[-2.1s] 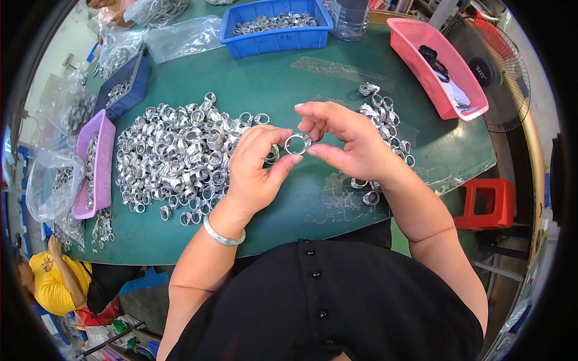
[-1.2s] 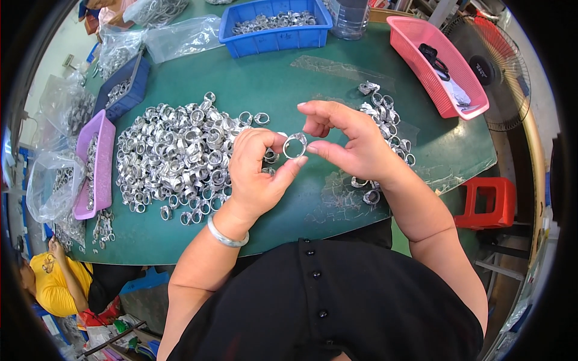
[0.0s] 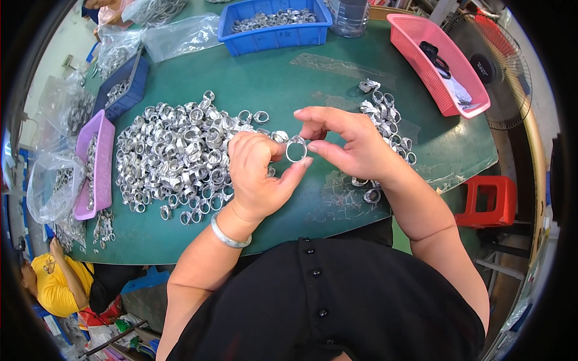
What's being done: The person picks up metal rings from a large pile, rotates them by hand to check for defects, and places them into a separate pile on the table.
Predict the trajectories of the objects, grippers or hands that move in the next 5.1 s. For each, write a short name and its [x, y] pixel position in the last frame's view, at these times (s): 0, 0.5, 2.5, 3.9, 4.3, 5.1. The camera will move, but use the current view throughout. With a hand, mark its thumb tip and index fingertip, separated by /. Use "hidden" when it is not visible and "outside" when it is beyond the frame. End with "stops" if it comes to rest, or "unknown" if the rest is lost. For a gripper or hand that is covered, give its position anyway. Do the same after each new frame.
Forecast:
silver metal ring: hidden hidden hidden [285, 170] [286, 174] [287, 185]
left hand: [303, 160]/[281, 158] [302, 160]/[282, 154] [268, 184]/[262, 151] [279, 179]/[270, 170] [287, 189]/[276, 184] [288, 193]/[285, 193]
right hand: [313, 146]/[298, 114] [315, 146]/[300, 113] [351, 136]/[351, 130] [298, 165]/[275, 152] [296, 172]/[274, 162] [299, 184]/[281, 177]

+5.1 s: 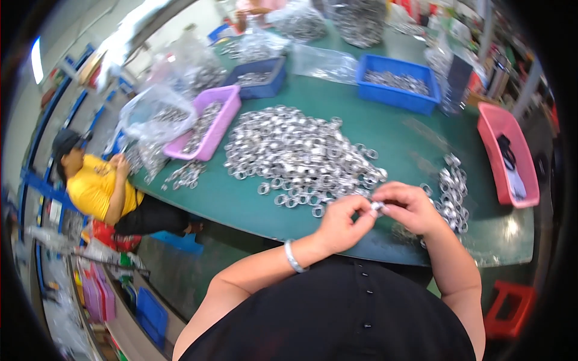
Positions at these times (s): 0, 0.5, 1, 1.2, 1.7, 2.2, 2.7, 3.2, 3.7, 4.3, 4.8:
silver metal ring: [377, 207] [375, 217] [365, 227] [359, 231] [361, 240] [368, 249] [369, 251] [376, 251] [380, 232] [376, 209] [394, 196]
left hand: [374, 213]/[372, 212] [371, 222]/[366, 226] [358, 224]/[370, 241] [354, 227]/[366, 243] [355, 236]/[364, 249] [366, 244]/[367, 257] [366, 246]/[369, 257] [374, 251]/[373, 257] [380, 242]/[374, 234] [380, 221]/[377, 210] [394, 209]/[392, 196]
right hand: [385, 209]/[377, 198] [384, 219]/[373, 212] [373, 229]/[364, 220] [369, 234]/[359, 226] [368, 243]/[358, 235] [376, 253]/[366, 246] [375, 257]/[366, 250] [382, 258]/[375, 251] [388, 239]/[382, 224] [385, 219]/[382, 210] [403, 205]/[401, 196]

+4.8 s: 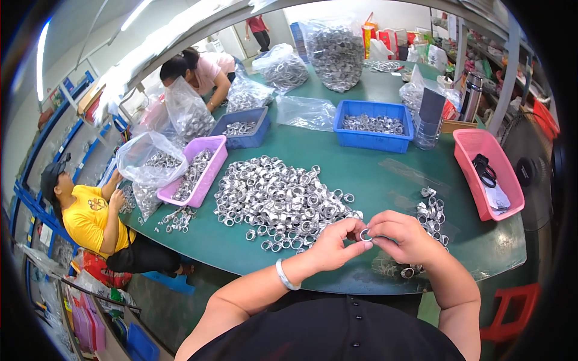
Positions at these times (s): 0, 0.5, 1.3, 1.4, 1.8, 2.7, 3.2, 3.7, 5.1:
silver metal ring: [367, 235] [381, 213] [369, 214] [372, 217] [373, 224] stops
left hand: [368, 246]/[366, 234] [383, 224]/[378, 212] [372, 223]/[368, 211] [374, 227]/[369, 214] [372, 231]/[369, 221] stops
right hand: [376, 242]/[372, 234] [390, 220]/[389, 213] [378, 241]/[371, 230] [368, 282]/[362, 271] [328, 323]/[331, 295] [339, 338]/[333, 312] [313, 339]/[308, 318] [303, 348]/[297, 328] [314, 350]/[312, 329]

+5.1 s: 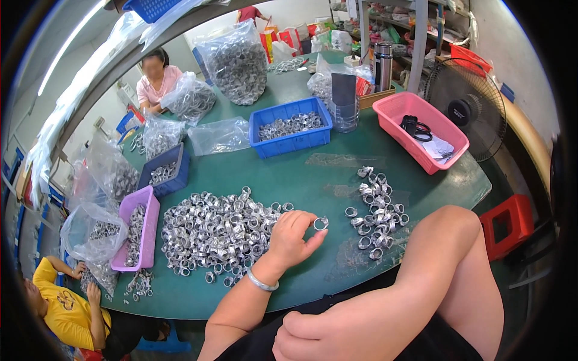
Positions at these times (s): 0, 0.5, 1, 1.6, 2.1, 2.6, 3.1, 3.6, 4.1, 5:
silver metal ring: [321, 223] [319, 221] [302, 206] [311, 209] [311, 209] [311, 210] [311, 211] [302, 204] [296, 202] [293, 202]
left hand: [322, 231]/[315, 222] [321, 227]/[314, 221] [307, 214]/[297, 207] [313, 219]/[306, 204] [311, 219]/[306, 205] [313, 220]/[307, 206] [314, 219]/[307, 204] [300, 210]/[304, 200] [284, 205]/[303, 200] [280, 206]/[299, 200]
right hand: outside/[303, 354] outside/[305, 354] [327, 195]/[315, 178] [319, 212]/[309, 203] [320, 211]/[309, 202] [320, 212]/[309, 203] [321, 212]/[309, 203] [325, 204]/[314, 194] [353, 216]/[348, 201] [354, 213]/[350, 204]

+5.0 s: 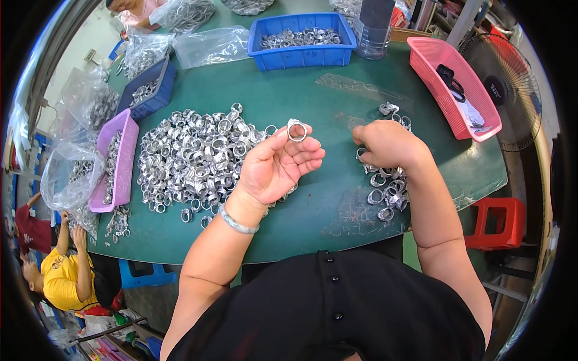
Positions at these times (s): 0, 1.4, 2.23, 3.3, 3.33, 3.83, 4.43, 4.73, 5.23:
silver metal ring: hidden [346, 139] [338, 130] [323, 132] [323, 132] [324, 135] [324, 136] [296, 131] hidden
left hand: [277, 132]/[304, 128] [263, 135]/[255, 126] [269, 138]/[266, 130] [320, 144]/[314, 124] [320, 144]/[314, 124] [319, 147]/[315, 127] [319, 146]/[314, 134] [295, 141]/[287, 133] [275, 147]/[257, 151]
right hand: [367, 156]/[363, 143] [354, 145]/[347, 135] [348, 131]/[330, 122] [337, 140]/[327, 125] [337, 140]/[328, 125] [337, 138]/[331, 119] [338, 138]/[331, 118] [369, 102]/[365, 93] [384, 131]/[386, 128]

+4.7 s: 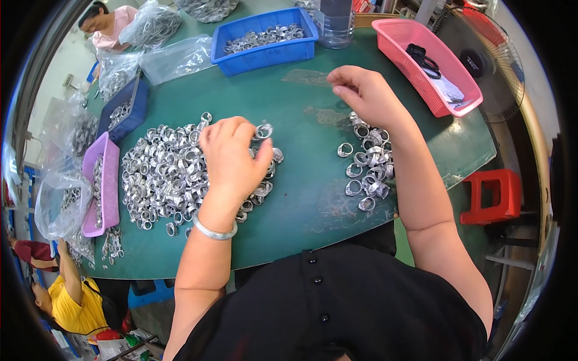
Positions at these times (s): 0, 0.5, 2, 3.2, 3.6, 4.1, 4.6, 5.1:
left hand: [264, 142]/[254, 135] [246, 151]/[228, 157] [289, 148]/[284, 129] [271, 138]/[286, 132] [262, 134]/[289, 137] [264, 137]/[290, 138] [268, 139]/[292, 139] [270, 141]/[292, 140]
right hand: [335, 92]/[331, 83] [357, 119]/[359, 115] [302, 143]/[289, 123] [303, 140]/[291, 119] [303, 141]/[292, 123] stops

